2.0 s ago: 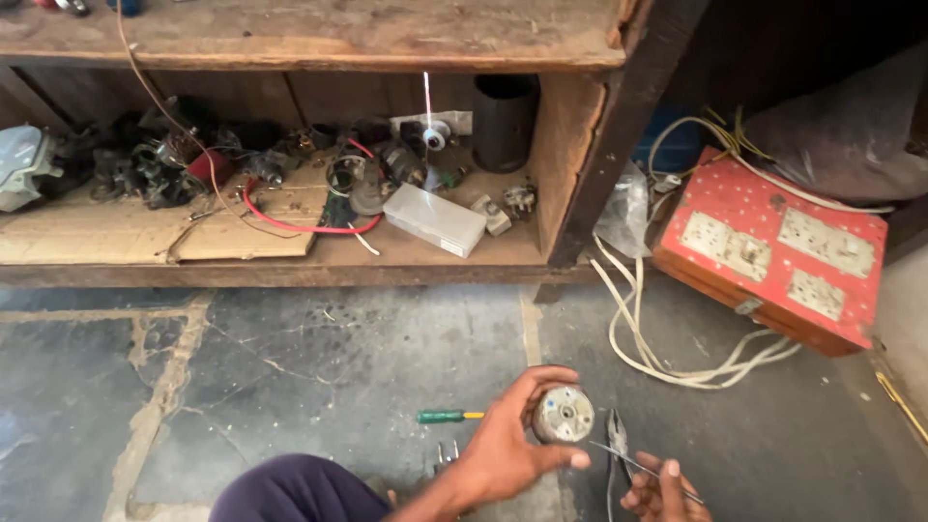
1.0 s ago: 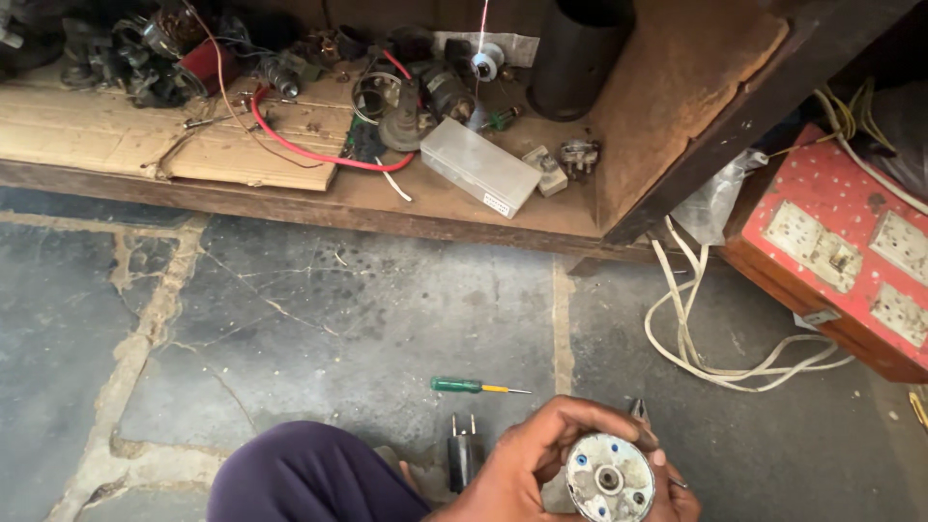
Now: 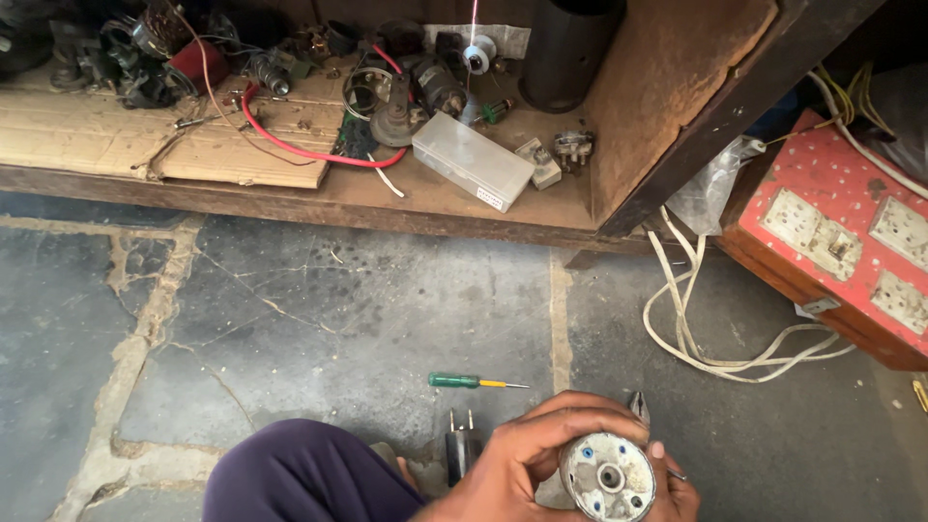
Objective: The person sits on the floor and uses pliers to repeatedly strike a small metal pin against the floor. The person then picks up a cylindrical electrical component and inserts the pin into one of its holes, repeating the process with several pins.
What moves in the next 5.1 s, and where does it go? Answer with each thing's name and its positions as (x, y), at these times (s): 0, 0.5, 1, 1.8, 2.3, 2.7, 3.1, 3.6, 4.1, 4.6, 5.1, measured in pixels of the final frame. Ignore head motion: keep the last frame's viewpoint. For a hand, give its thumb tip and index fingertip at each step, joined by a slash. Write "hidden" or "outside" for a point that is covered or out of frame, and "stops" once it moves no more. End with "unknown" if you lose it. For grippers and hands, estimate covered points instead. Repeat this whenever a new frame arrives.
cylindrical metal motor housing: (609, 477) (528, 420) (535, 443) (553, 448) (590, 450) (597, 454) (607, 459) stops
thin metal pin: (676, 474) (629, 484) (575, 496) (594, 476) (620, 458) (630, 457) (617, 446) (624, 440) (618, 454) (622, 448) (616, 440)
combination pliers: (639, 409) (639, 409) (639, 409) (639, 409) (639, 409) (639, 409) (623, 432) (808, 476) outside (758, 507) (721, 488)
left hand: (606, 521)/(629, 426) (508, 380)/(545, 410) (518, 406)/(553, 437) (536, 420)/(576, 464) (585, 451)/(555, 435) (619, 464)/(637, 433) (620, 455)/(623, 441) (621, 450)/(621, 445) (609, 450)/(619, 451) (623, 451)/(626, 443) (614, 448)/(615, 443)
right hand: (656, 447)/(627, 443) (624, 490)/(621, 459) (560, 484)/(561, 462) (576, 463)/(567, 446) (612, 441)/(607, 434) (630, 468)/(651, 432) (595, 498)/(637, 463) outside/(805, 491) outside/(824, 515) outside/(789, 513) outside

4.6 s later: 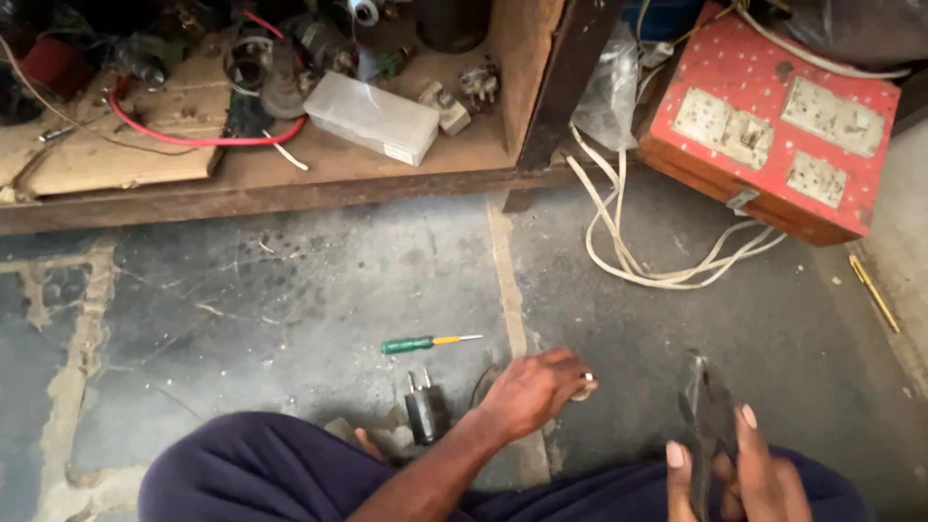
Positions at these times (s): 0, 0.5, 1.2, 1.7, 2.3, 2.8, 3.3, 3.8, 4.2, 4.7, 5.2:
cylindrical metal motor housing: (581, 390) (578, 388) (584, 390) (584, 386) (578, 402) (562, 380) (569, 361) (566, 359) (561, 358) (565, 360) (562, 393)
thin metal pin: (586, 377) (581, 370) (598, 376) (602, 375) (588, 387) (560, 334) (530, 367) (542, 393) (543, 398) (541, 394) (529, 423)
combination pliers: (708, 406) (678, 394) hidden hidden (636, 392) (689, 359) (688, 363) (684, 355) (680, 354) (675, 357) (602, 348)
left hand: (586, 379)/(590, 371) (579, 378)/(581, 374) (588, 386)/(589, 381) (587, 395)/(592, 388) (572, 387)/(586, 380) (571, 378)/(550, 346) (548, 336)/(563, 346) (538, 323)/(583, 353) (533, 321)/(583, 361) (539, 325)/(582, 372) (557, 359)/(571, 397)
right hand: (676, 445)/(743, 406) (662, 459)/(721, 419) (662, 430)/(716, 402) (632, 444)/(673, 388) (639, 447)/(671, 391) (663, 376)/(654, 361) (669, 376)/(653, 365) (667, 373)/(651, 362) (666, 371)/(649, 364) (661, 373)/(645, 367) (590, 389)/(617, 361)

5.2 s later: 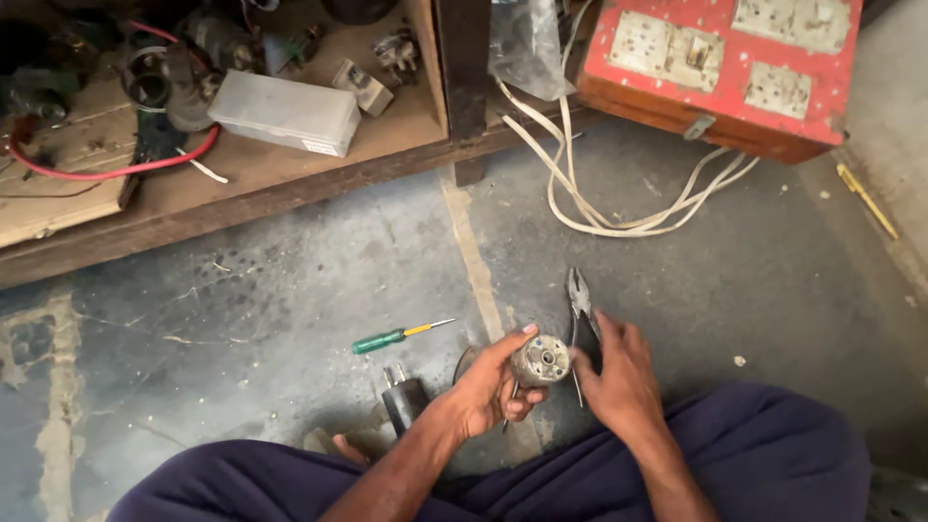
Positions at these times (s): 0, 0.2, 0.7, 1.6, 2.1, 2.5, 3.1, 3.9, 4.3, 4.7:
cylindrical metal motor housing: (541, 360) (558, 390) (551, 390) (547, 360) (545, 359) (542, 358) (547, 354) stops
thin metal pin: (512, 397) (526, 417) (632, 340) (590, 341) (604, 338) (610, 336) (593, 335) (568, 328) stops
left hand: (530, 326)/(551, 362) (552, 346)/(563, 391) (544, 357)/(555, 404) (564, 393)/(546, 335) (534, 381)/(543, 330) (553, 383)/(540, 334) (562, 376)/(550, 331) (564, 339)/(564, 336) (557, 346)/(560, 339) (554, 350)/(558, 343)
right hand: (575, 348)/(601, 313) (572, 345)/(551, 357) (665, 321)/(642, 323) (593, 334)/(584, 344) (616, 323)/(608, 327) (617, 327)/(629, 309) (602, 334)/(609, 320) (573, 377)/(605, 339) (575, 384)/(602, 343) (597, 322)/(599, 316)

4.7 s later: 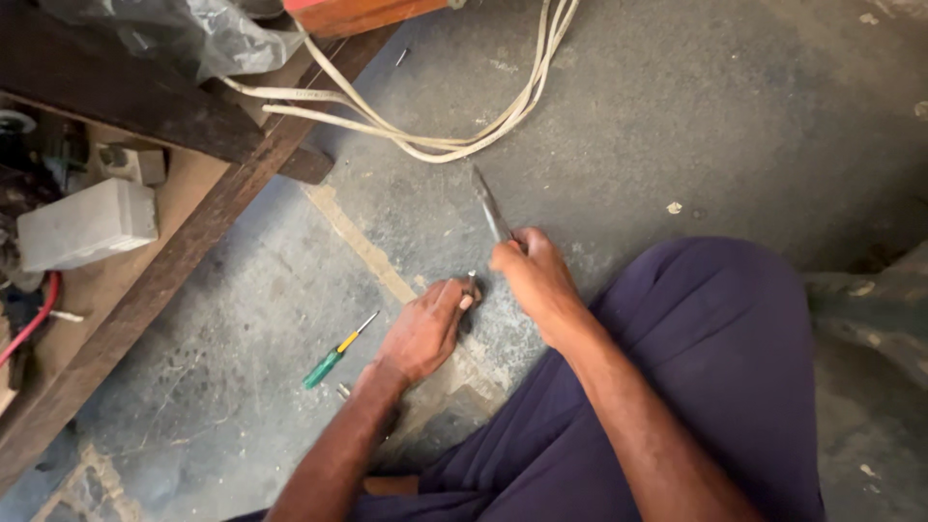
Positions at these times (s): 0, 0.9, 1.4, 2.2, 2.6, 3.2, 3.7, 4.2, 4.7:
thin metal pin: (471, 280) (447, 282) (442, 280) (441, 284) (441, 286) (433, 296) (453, 296) (458, 308) (464, 301)
combination pliers: (493, 213) (537, 176) (508, 173) (450, 291) (551, 194) (518, 197) (514, 193) (509, 195) (471, 304)
left hand: (465, 305)/(468, 295) (451, 299)/(454, 296) (448, 298)/(454, 293) (457, 314)/(462, 290) (447, 303)/(454, 299) (442, 307)/(452, 306) (458, 316)/(462, 310) (464, 324)/(462, 315) (463, 324)/(465, 309)
right hand: (494, 254)/(507, 240) (525, 221)/(530, 234) (508, 257)/(538, 195) (511, 347)/(469, 262) (528, 267)/(556, 213) (514, 274)/(530, 228) (512, 275)/(528, 229) (511, 277)/(527, 233) (520, 370)/(503, 276)

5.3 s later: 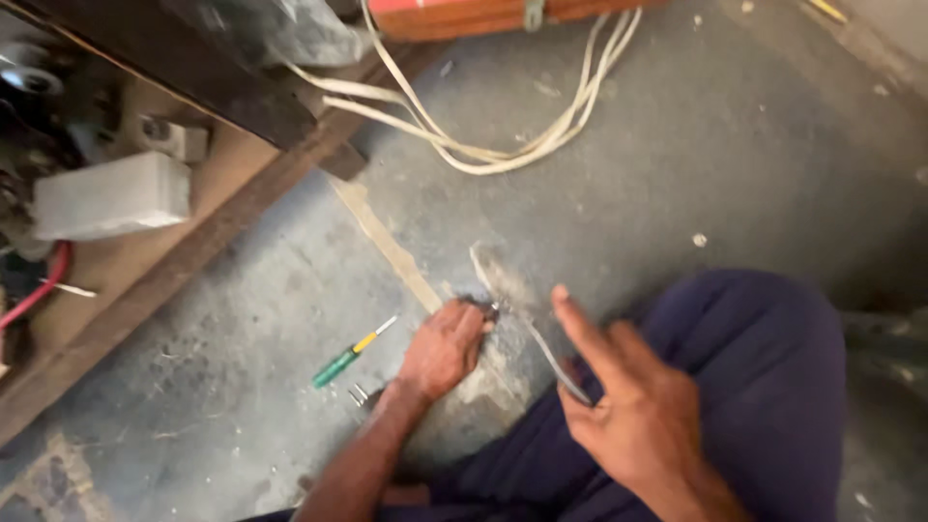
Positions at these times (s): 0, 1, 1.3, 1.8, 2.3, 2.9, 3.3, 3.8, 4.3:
thin metal pin: (492, 307) (428, 310) (451, 321) hidden hidden (460, 309) (423, 306) (412, 290) (433, 301)
combination pliers: (515, 302) (533, 276) (527, 279) (492, 314) (498, 324) (509, 287) (526, 261) stops
left hand: (486, 341)/(484, 332) (448, 318)/(451, 318) (463, 327)/(464, 319) (469, 330)/(466, 320) (476, 324)/(476, 308) (461, 335)/(457, 328) (437, 309)/(444, 306) (432, 303)/(439, 302) (443, 311)/(449, 308)
right hand: (564, 387)/(563, 303) (547, 346)/(568, 273) (543, 352)/(563, 276) (537, 388)/(528, 300) (540, 362)/(532, 287) (537, 363)/(542, 285) (530, 328)/(557, 261) (527, 330)/(550, 262) (525, 331)/(547, 262)

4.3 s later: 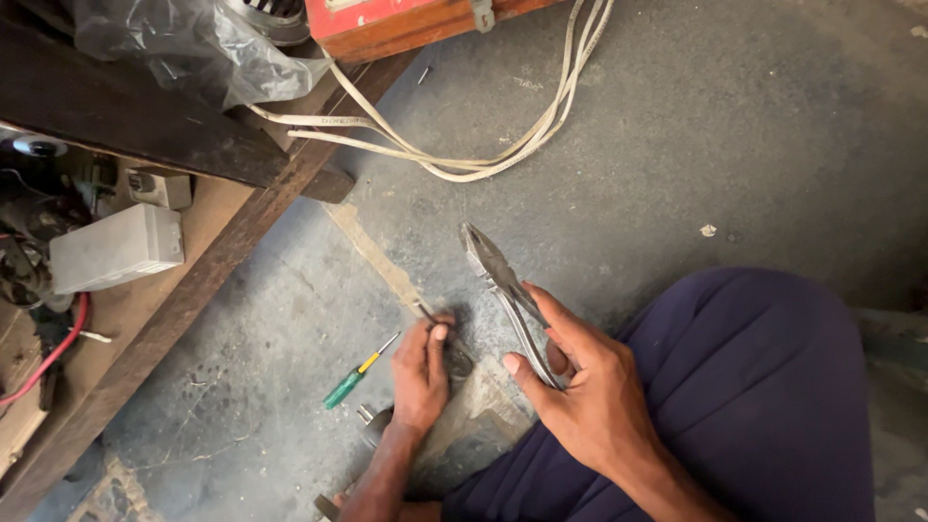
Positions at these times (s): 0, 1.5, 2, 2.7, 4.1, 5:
thin metal pin: (428, 316) (416, 316) (438, 308) (463, 317) (430, 301) (455, 313)
combination pliers: (500, 280) (497, 286) (439, 302) (512, 227) (458, 290) (501, 213)
left hand: (439, 327)/(446, 322) (434, 327)/(440, 334) (451, 324)/(449, 330) (461, 340)/(460, 332) (440, 317)/(437, 327) (458, 331)/(451, 338)
right hand: (508, 357)/(527, 281) (511, 362)/(527, 286) (493, 369)/(491, 290) (508, 297)/(530, 229) (491, 348)/(489, 274) (529, 330)/(560, 239)

